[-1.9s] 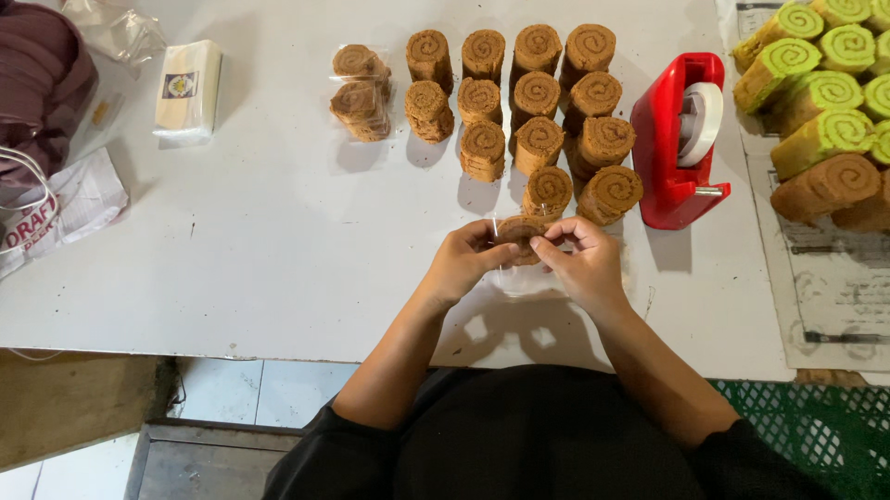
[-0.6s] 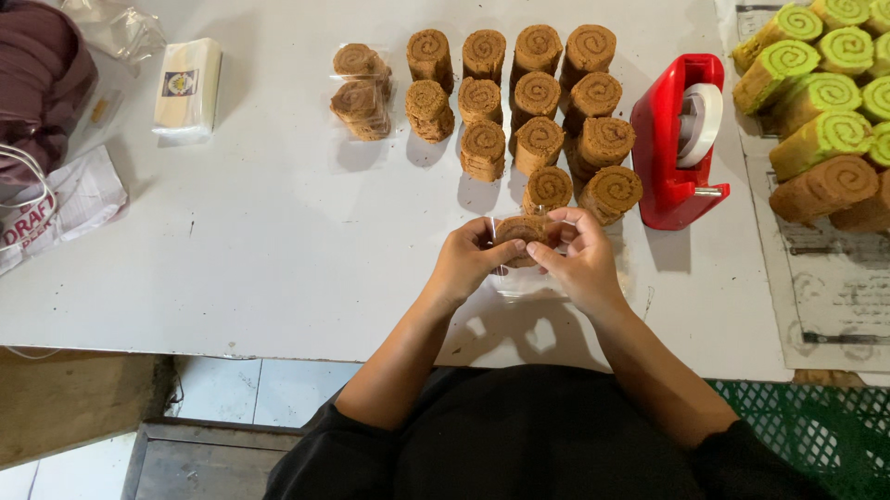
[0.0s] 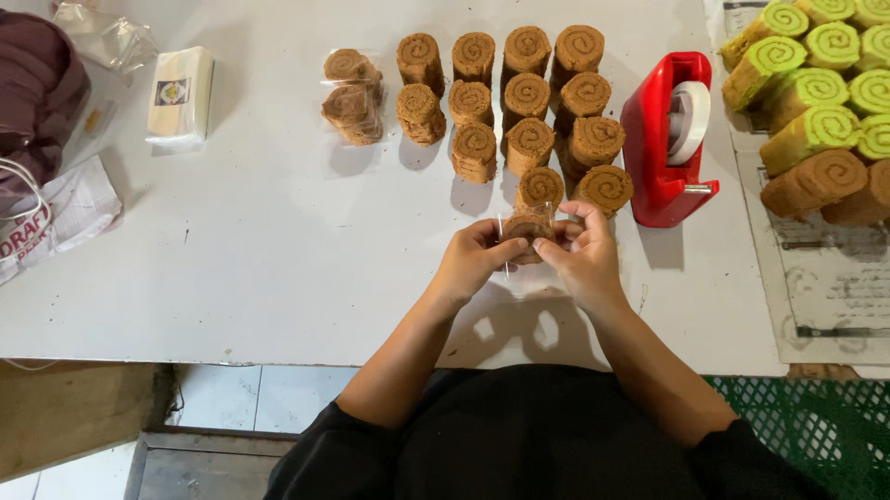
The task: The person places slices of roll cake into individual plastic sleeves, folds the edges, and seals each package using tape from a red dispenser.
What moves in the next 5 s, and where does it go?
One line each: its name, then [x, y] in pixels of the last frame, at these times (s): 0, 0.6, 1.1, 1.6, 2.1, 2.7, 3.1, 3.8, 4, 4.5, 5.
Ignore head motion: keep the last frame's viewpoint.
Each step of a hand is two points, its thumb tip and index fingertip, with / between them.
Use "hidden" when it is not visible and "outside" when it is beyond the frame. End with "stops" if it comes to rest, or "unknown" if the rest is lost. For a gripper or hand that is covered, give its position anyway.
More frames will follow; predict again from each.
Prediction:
brown roll cake slice in plastic sleeve: [526, 237] [534, 237] [531, 237] [535, 240] [571, 244] [568, 243] [559, 240] [534, 230] stops
piece of clear tape: hidden hidden hidden hidden hidden [695, 209] [687, 217] [557, 235] [556, 233] [552, 228] [551, 224]
left hand: [530, 241]/[520, 235] [539, 242]/[527, 241] [535, 242]/[523, 240] [536, 242]/[527, 241] [570, 246]/[563, 244] [568, 244]/[560, 242] [559, 241]/[550, 240] [533, 235]/[524, 231] [534, 235]/[522, 227] [541, 240]/[527, 226] [542, 243]/[525, 227]
right hand: [533, 243]/[564, 205] [547, 242]/[572, 208] [539, 247]/[566, 208] [550, 242]/[574, 211] [698, 176]/[703, 178] [689, 210]/[689, 217] [685, 221]/[685, 227] [555, 237]/[551, 246] [556, 233]/[552, 242] [554, 228]/[550, 234] [553, 219]/[548, 234]

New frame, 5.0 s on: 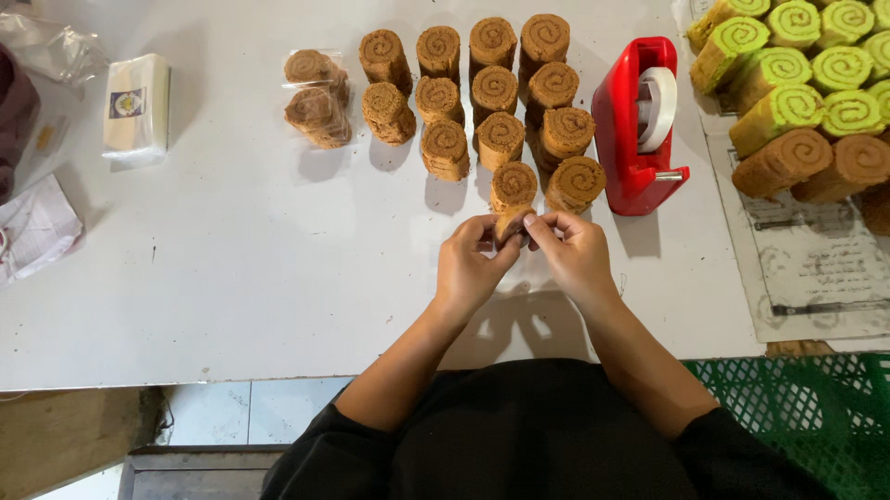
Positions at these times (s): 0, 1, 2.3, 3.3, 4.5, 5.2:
brown roll cake slice in plastic sleeve: [513, 225] [496, 219] [489, 232] [341, 166] [333, 166] [333, 166]
clear plastic sleeve: hidden hidden hidden hidden [486, 230] [502, 241]
left hand: [519, 240]/[501, 225] [497, 229]/[484, 218] [465, 220]/[472, 217] [323, 171]/[314, 168] [481, 255]/[437, 226] [483, 247]/[477, 248]
right hand: [527, 216]/[524, 231] [517, 252]/[531, 273] [503, 229]/[502, 220] [360, 170]/[363, 169] [517, 251]/[517, 242] [531, 234]/[533, 226]

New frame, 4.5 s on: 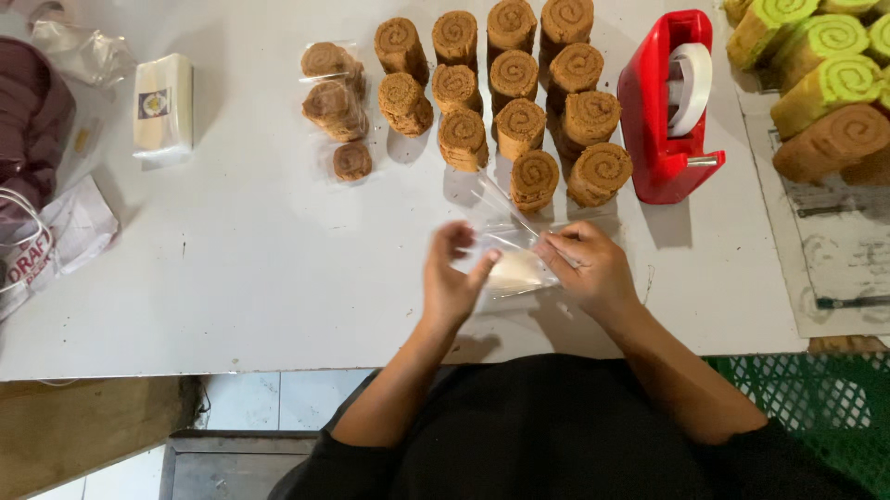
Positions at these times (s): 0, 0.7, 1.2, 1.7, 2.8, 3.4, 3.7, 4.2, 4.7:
brown roll cake slice: [535, 172] [535, 172] [535, 172] [535, 172] [509, 237] [500, 244] stops
clear plastic sleeve: [503, 226] [520, 237] [516, 232] [498, 246] [494, 252] [492, 260] [489, 260] [500, 257] [496, 254]
left hand: [498, 252]/[453, 223] [500, 243]/[494, 244] [466, 256]/[451, 233] [478, 228]/[493, 221] [465, 245]/[490, 225] [470, 245]/[498, 234] [471, 247]/[494, 235] [479, 249]/[499, 238] [468, 234]/[501, 237]
right hand: [535, 248]/[536, 239] [550, 231]/[552, 222] [549, 224]/[553, 217] [523, 227]/[525, 220] [510, 262]/[512, 182] [512, 268]/[484, 204] [546, 221]/[547, 184] [526, 221]/[515, 211] [526, 250]/[509, 248]

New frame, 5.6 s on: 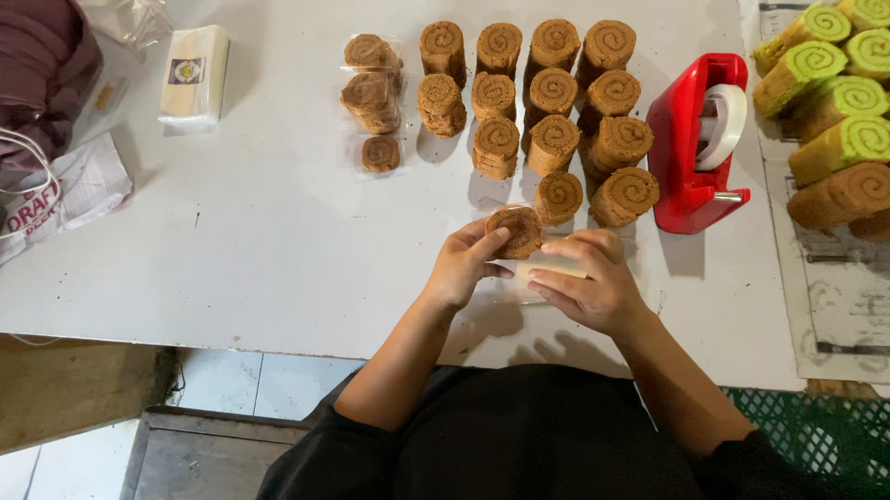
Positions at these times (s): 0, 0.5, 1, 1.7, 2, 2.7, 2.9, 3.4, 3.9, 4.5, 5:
brown roll cake slice: [515, 232] [522, 247] [526, 250] [526, 247] [527, 248] [529, 249] [531, 249] [530, 249] [530, 254] [534, 236] [556, 240]
clear plastic sleeve: [515, 237] [522, 246] [526, 247] [526, 246] [527, 246] [529, 248] [531, 248] [530, 248] [530, 251] [536, 231] [558, 233]
left hand: [506, 229]/[506, 221] [519, 246]/[522, 233] [521, 254]/[528, 240] [508, 238]/[520, 222] [510, 238]/[523, 225] [516, 247]/[521, 224] [513, 249]/[522, 225] [523, 245]/[524, 225] [527, 247]/[528, 228] [535, 240]/[522, 205] [565, 242]/[557, 237]
right hand: [533, 279]/[528, 275] [542, 242]/[545, 244] [535, 241]/[542, 239] [540, 234]/[552, 234] [541, 233]/[555, 235] [538, 240]/[555, 235] [539, 244]/[568, 207] [538, 245]/[569, 202] [535, 247]/[551, 209] [549, 246]/[568, 223] [576, 250]/[595, 231]

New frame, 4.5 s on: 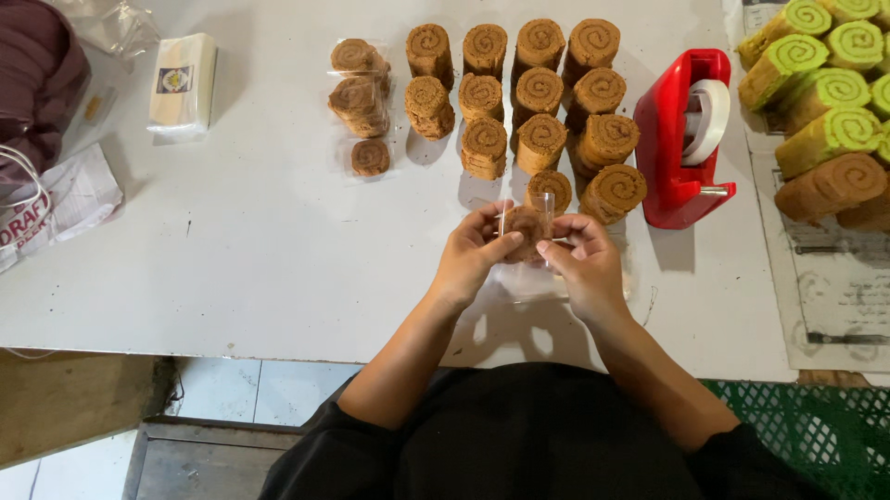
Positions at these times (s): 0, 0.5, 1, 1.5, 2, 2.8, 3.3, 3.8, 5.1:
brown roll cake slice: [523, 233] [545, 237] [567, 240] [567, 238] [566, 239] [550, 236] [529, 234] stops
clear plastic sleeve: [524, 228] [547, 230] [568, 232] [567, 231] [567, 232] [550, 228] [528, 226] stops
piece of clear tape: hidden hidden hidden [708, 184] [711, 210] [688, 222] [581, 244] [562, 244] [552, 232]
left hand: [524, 237]/[511, 203] [554, 238]/[547, 233] [573, 240]/[569, 234] [574, 237]/[567, 230] [576, 239]/[568, 229] [554, 238]/[549, 228] [532, 234]/[526, 222] [534, 237]/[527, 228] [535, 243]/[524, 234]
right hand: [538, 243]/[556, 219] [565, 246]/[584, 227] [729, 177]/[736, 180] [712, 184]/[715, 190] [705, 216]/[705, 223] [687, 226]/[685, 231] [580, 244]/[578, 254] [564, 242]/[571, 254] [549, 243]/[573, 229]

